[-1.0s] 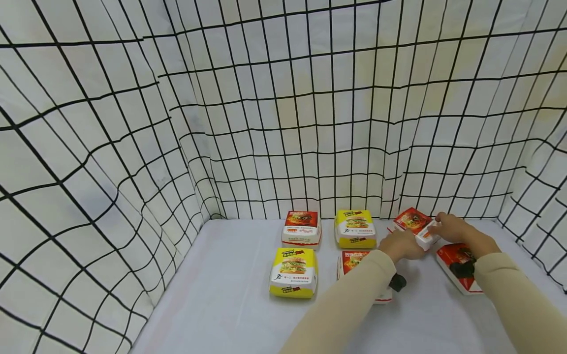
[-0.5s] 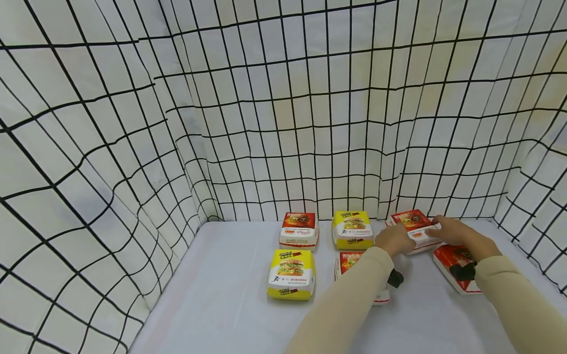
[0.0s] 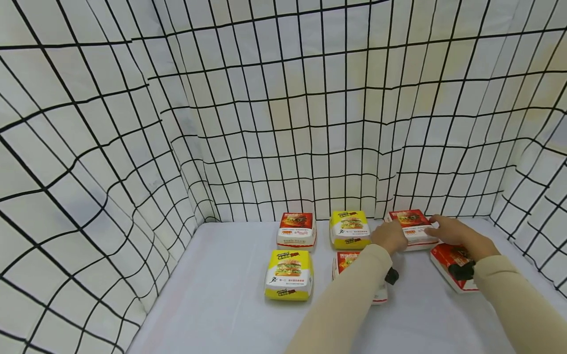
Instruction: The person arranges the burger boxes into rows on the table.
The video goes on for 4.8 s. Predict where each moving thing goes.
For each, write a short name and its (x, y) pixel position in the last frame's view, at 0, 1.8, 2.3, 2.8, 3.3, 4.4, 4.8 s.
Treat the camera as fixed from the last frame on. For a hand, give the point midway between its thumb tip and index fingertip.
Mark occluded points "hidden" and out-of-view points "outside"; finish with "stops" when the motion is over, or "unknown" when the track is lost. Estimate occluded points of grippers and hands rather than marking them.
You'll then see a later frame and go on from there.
red and white burger box: (456, 267) (456, 267) (456, 267) (456, 267) (470, 266) (468, 271) (459, 274)
right hand: (416, 226) (414, 228) (413, 228) (424, 222) (460, 233) (471, 257) (460, 259)

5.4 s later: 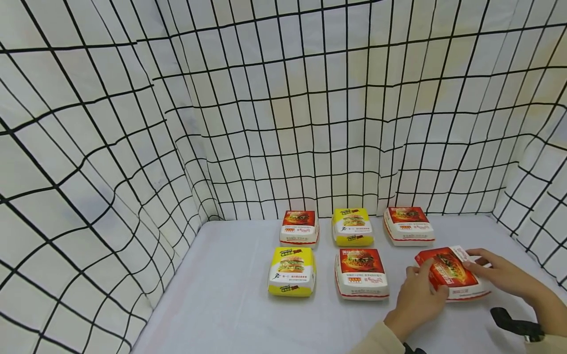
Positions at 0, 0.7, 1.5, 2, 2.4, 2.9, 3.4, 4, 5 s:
red and white burger box: (452, 272) (448, 272) (448, 273) (449, 273) (446, 271) (448, 271) (447, 269) (444, 268) (437, 268)
left hand: (431, 272) (426, 271) (422, 287) (426, 288) (424, 285) (420, 278) (421, 276) (419, 271) (411, 267)

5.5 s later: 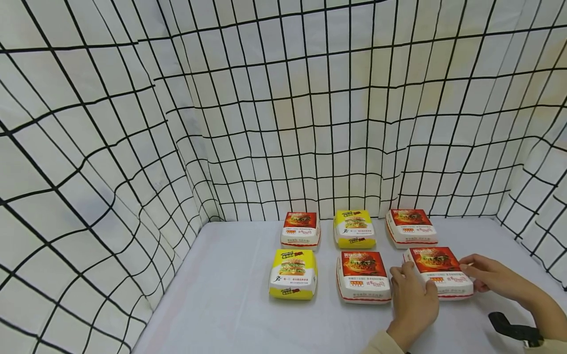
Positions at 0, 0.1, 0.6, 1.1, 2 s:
left hand: (413, 272) (412, 272) (412, 271) (417, 270) (389, 243)
right hand: (446, 261) (445, 261) (445, 262) (451, 261) (451, 249)

